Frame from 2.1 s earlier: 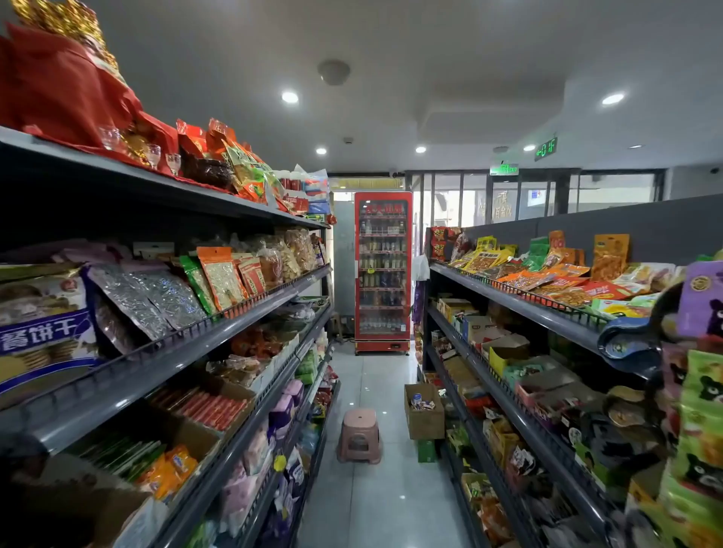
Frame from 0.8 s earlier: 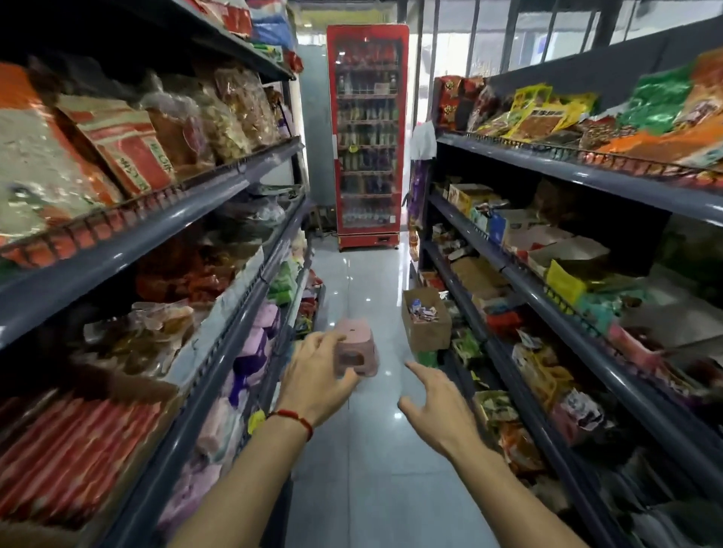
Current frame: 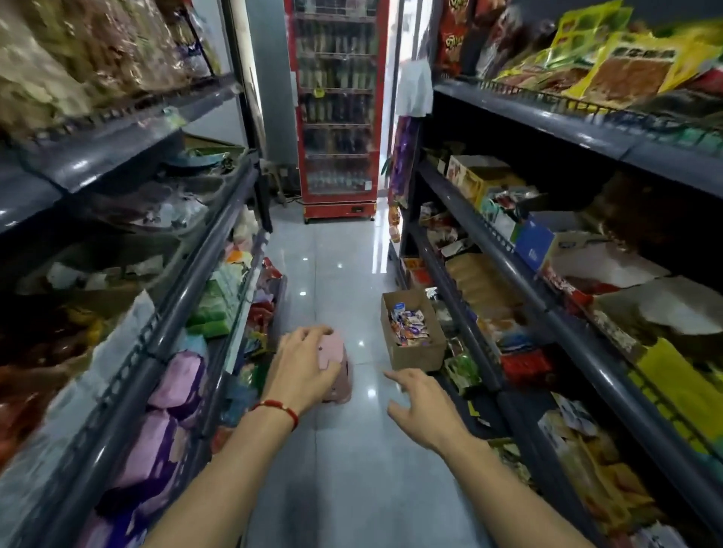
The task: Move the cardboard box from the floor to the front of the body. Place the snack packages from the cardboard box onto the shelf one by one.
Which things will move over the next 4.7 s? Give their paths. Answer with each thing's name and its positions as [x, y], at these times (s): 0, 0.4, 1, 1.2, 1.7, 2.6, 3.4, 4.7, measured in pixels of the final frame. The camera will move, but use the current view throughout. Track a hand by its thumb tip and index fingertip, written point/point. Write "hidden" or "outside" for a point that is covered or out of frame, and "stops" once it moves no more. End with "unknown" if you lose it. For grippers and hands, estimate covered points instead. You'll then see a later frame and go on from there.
left hand: [334, 360]/[329, 329] [347, 283]/[345, 266] [352, 238]/[351, 230] [355, 233]/[358, 227] [399, 227]/[405, 225] [412, 254]/[420, 258] [410, 300]/[417, 302] [416, 298]/[414, 298]
right hand: [389, 403]/[388, 372] [380, 322]/[385, 306] [379, 265]/[384, 261] [377, 257]/[386, 255] [409, 260]/[421, 262] [414, 288]/[416, 295] [416, 325]/[423, 328] [420, 310]/[420, 313]

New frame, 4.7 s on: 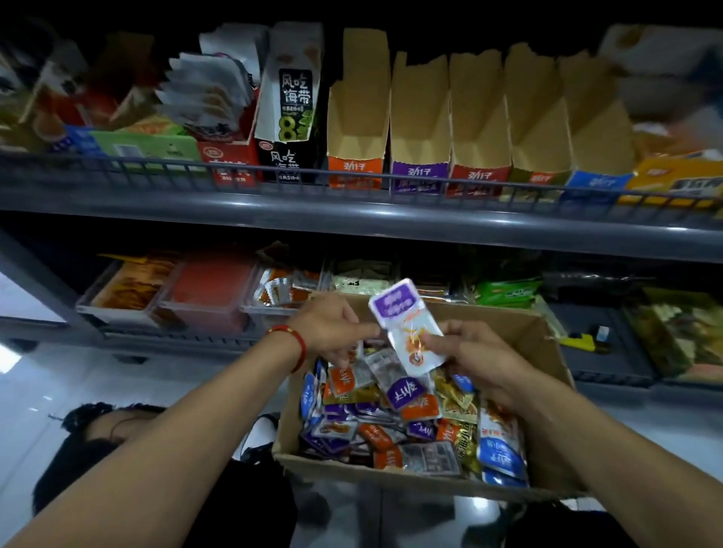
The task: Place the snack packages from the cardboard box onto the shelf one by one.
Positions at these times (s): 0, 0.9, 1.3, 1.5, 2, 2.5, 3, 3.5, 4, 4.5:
purple and white snack packet: [407, 328] [430, 229] [465, 47] [436, 60] [417, 102] stops
purple and white snack packet: [395, 381] [395, 381] [395, 381] [395, 381] [395, 381] [395, 381] [395, 381] [389, 369] [430, 279] [458, 148]
left hand: [387, 332]/[362, 337] [397, 243]/[397, 243] [417, 199]/[413, 145] [411, 209]/[409, 162] [409, 211]/[409, 159] [408, 212]/[412, 151] [371, 278]/[378, 275] [372, 352]/[373, 339] [408, 295]/[410, 283] [400, 205]/[393, 188]
right hand: [420, 340]/[423, 344] [470, 214]/[465, 220] [514, 9]/[509, 17] [477, 24]/[476, 6] [431, 68]/[430, 58] [434, 62]/[436, 37] [427, 282]/[426, 277] [399, 387]/[397, 384] [475, 257]/[461, 267] [508, 103]/[499, 112]

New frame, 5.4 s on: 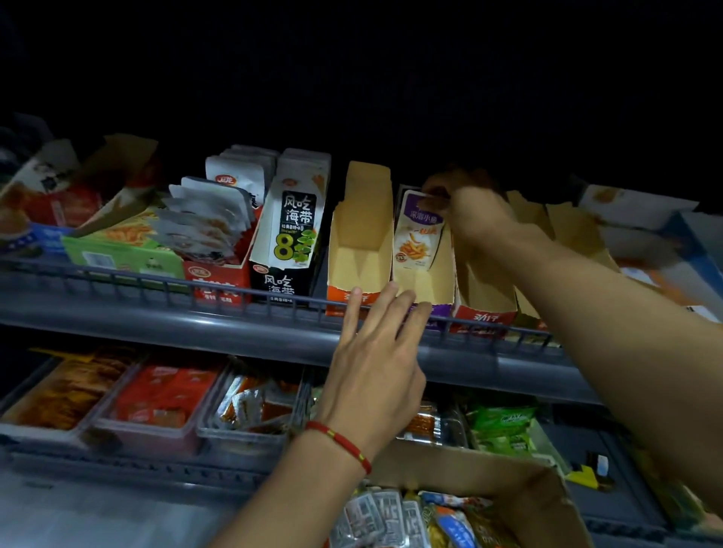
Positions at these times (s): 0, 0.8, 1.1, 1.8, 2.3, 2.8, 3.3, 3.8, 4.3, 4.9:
blue and white snack packet: [454, 528] [454, 528] [454, 528] [435, 502] [454, 466] [457, 424] [646, 304] [595, 221] [554, 246] [574, 246]
left hand: [413, 355]/[427, 296] [409, 362]/[429, 299] [412, 429]/[423, 404] [407, 532]/[410, 510] [449, 500]/[457, 454] [445, 437]/[447, 434] [547, 399]/[547, 378] [584, 363]/[606, 308] [582, 369]/[603, 315] [572, 391]/[608, 338]
right hand: [433, 210]/[427, 189] [435, 207]/[434, 188] [494, 368]/[483, 355] [466, 534]/[469, 538] [519, 466]/[505, 453] [519, 426]/[506, 442] outside/[720, 310] [638, 196]/[629, 185] [575, 212]/[575, 197] [622, 235]/[614, 225]

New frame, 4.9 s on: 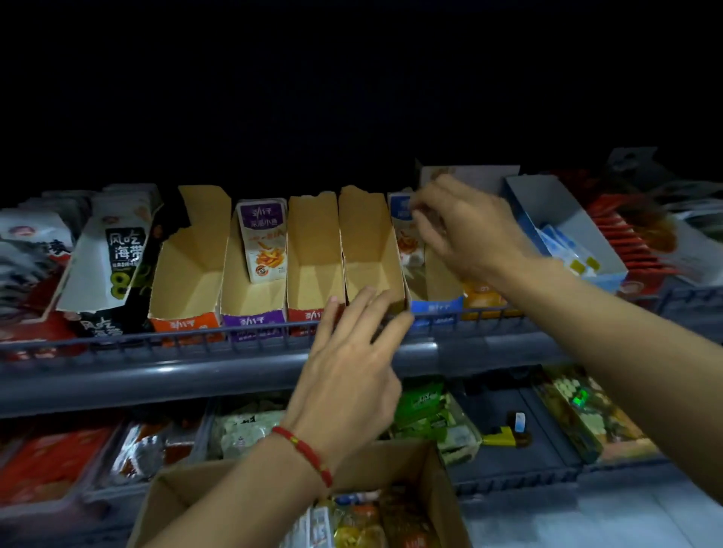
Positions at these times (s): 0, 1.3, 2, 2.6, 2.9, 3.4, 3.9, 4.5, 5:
gold snack packet: hidden [351, 479] [358, 400] [375, 207] [370, 230] [371, 227] [365, 229] stops
gold snack packet: hidden [366, 540] [366, 540] [366, 540] [366, 540] [366, 540] [366, 540] [372, 538] [398, 521]
left hand: [393, 368]/[416, 311] [322, 541]/[326, 470] [295, 474]/[290, 459] [361, 353]/[381, 291] [367, 362]/[385, 301] [367, 363]/[386, 302] [349, 364]/[375, 312] outside/[376, 537] outside/[396, 543]
right hand: [419, 211]/[418, 202] [367, 468]/[357, 448] [390, 380]/[384, 395] [390, 183]/[385, 169] [381, 202]/[369, 194] [371, 194]/[367, 187] [376, 202]/[372, 185] [389, 479]/[376, 436] [405, 449]/[395, 420]

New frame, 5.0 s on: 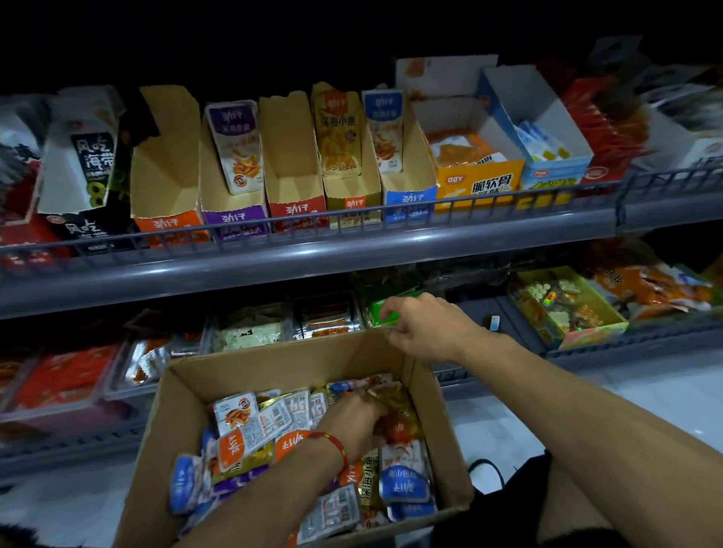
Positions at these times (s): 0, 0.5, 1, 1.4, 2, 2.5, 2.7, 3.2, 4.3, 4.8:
gold snack packet: [386, 404] [384, 409] [328, 380] [349, 300] [356, 82] [352, 137] [349, 135] [346, 129] [338, 121] [338, 121]
orange and white snack packet: hidden hidden hidden hidden [283, 416] [283, 416] [283, 416] [283, 416] [299, 422] [292, 387]
left hand: [382, 432]/[383, 413] [365, 425]/[372, 428] [304, 341]/[303, 325] [319, 349]/[318, 327] [250, 264]/[255, 235] [222, 266]/[221, 217] [216, 267]/[214, 216] [214, 270]/[210, 218] [288, 444]/[286, 438] [285, 332]/[287, 343]
right hand: [386, 331]/[377, 311] [382, 326]/[377, 323] [325, 362]/[326, 361] [354, 296]/[354, 291] [366, 42]/[372, 28] [362, 109]/[355, 93] [365, 108]/[352, 90] [357, 98]/[349, 74] [344, 385]/[341, 382] [305, 354]/[305, 354]

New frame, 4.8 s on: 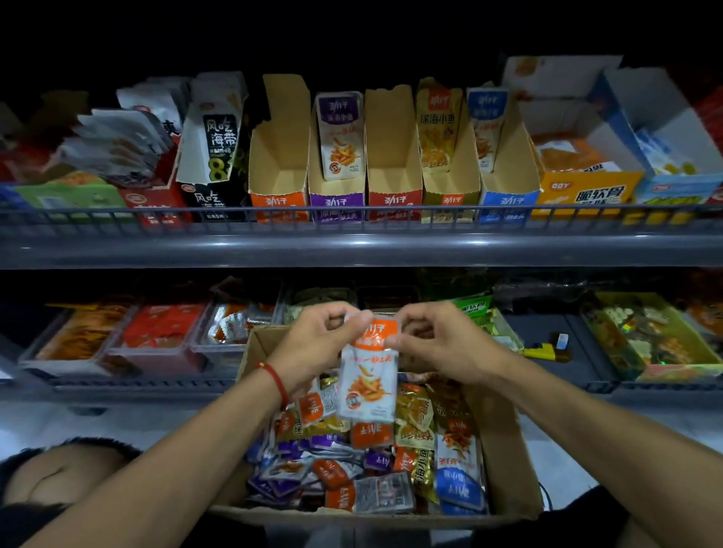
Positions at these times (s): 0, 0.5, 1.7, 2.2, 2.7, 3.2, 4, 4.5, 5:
orange and white snack packet: [369, 368] [392, 285] [286, 136] stops
orange and white snack packet: [320, 403] [320, 403] [320, 403] [320, 403] [320, 403] [320, 403] [345, 407] [361, 337] [326, 277]
left hand: [372, 316]/[370, 326] [353, 309]/[367, 307] [282, 238]/[284, 189] [280, 234]/[282, 187] [286, 237]/[285, 189] [267, 247]/[279, 217] [319, 435]/[323, 414] [354, 337]/[348, 324] [308, 289]/[317, 288]
right hand: [387, 339]/[387, 339] [425, 290]/[415, 281] [295, 106]/[292, 101] [300, 94]/[303, 74] [300, 83]/[305, 86] [303, 142]/[307, 139] [386, 367]/[383, 365] [370, 350]/[370, 344] [365, 250]/[365, 252]

